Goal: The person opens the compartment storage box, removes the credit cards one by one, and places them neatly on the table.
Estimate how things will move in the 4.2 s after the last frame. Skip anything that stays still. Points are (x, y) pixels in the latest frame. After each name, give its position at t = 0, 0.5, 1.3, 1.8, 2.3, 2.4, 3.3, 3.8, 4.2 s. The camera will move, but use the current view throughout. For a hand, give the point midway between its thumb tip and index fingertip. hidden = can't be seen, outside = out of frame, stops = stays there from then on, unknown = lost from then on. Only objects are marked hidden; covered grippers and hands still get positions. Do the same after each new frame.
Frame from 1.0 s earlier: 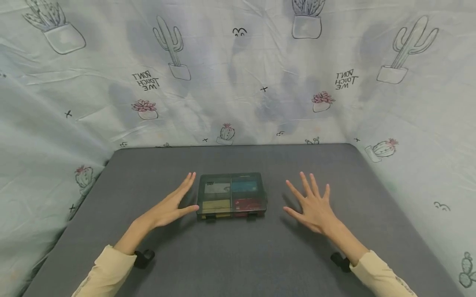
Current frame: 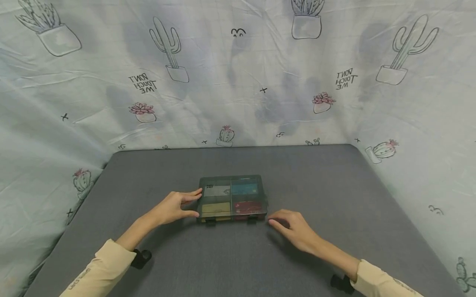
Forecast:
right hand: (266, 222) (258, 225) (250, 219) (249, 219) (251, 220) (252, 220) (246, 235) (222, 227) (210, 227)

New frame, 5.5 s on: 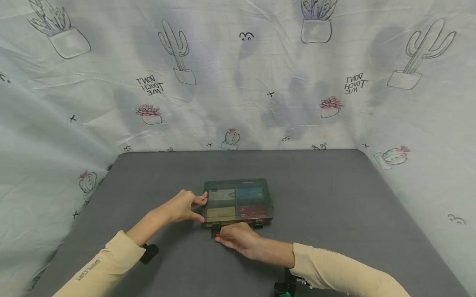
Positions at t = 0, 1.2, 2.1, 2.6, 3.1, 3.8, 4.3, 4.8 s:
translucent dark green compartment box: (237, 203) (237, 203) (237, 203) (236, 198) (236, 192) stops
right hand: (219, 234) (267, 213) (268, 191) (265, 165) (261, 154) (259, 164) (259, 168) (260, 170)

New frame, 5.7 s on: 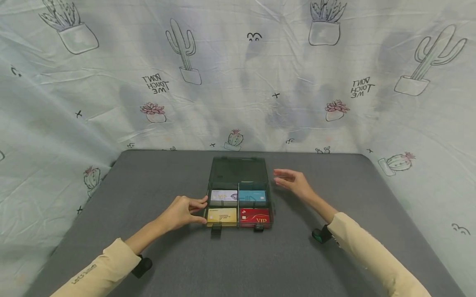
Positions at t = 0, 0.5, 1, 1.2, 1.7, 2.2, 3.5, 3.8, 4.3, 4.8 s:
red VIP card: (255, 216) (255, 216) (255, 216) (255, 216) (255, 216) (255, 216) (255, 214) (254, 216) (258, 211) (267, 215)
right hand: (274, 177) (276, 196) (278, 218) (275, 223) (265, 216) (261, 216) (265, 216) (262, 215) (264, 205) (271, 212)

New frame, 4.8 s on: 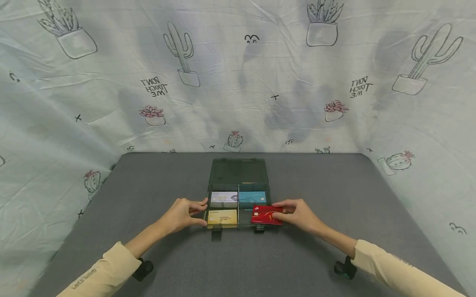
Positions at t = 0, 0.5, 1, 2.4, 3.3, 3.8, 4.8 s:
red VIP card: (267, 215) (270, 215) (278, 207) (303, 186) (298, 175) (296, 172) (291, 169)
right hand: (271, 213) (276, 217) (286, 207) (310, 188) (305, 176) (302, 173) (297, 169)

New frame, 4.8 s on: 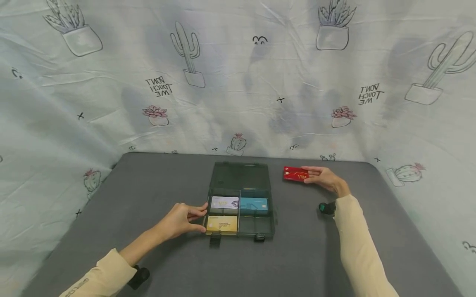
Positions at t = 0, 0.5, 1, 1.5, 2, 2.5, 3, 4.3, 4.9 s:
right hand: (302, 175) (298, 171) (295, 169) (293, 170) (294, 170) (295, 170) (302, 163) (292, 176) (280, 192)

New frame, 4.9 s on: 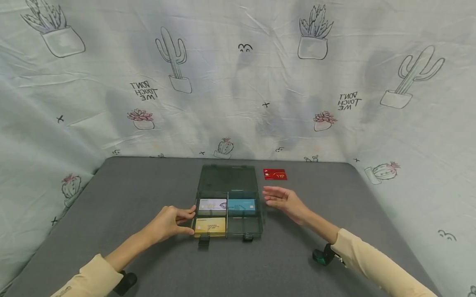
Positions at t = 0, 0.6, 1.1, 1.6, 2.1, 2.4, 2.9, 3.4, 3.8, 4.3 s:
right hand: (265, 197) (261, 211) (257, 209) (249, 209) (247, 207) (246, 208) (250, 215) (250, 209) (251, 205) (253, 198)

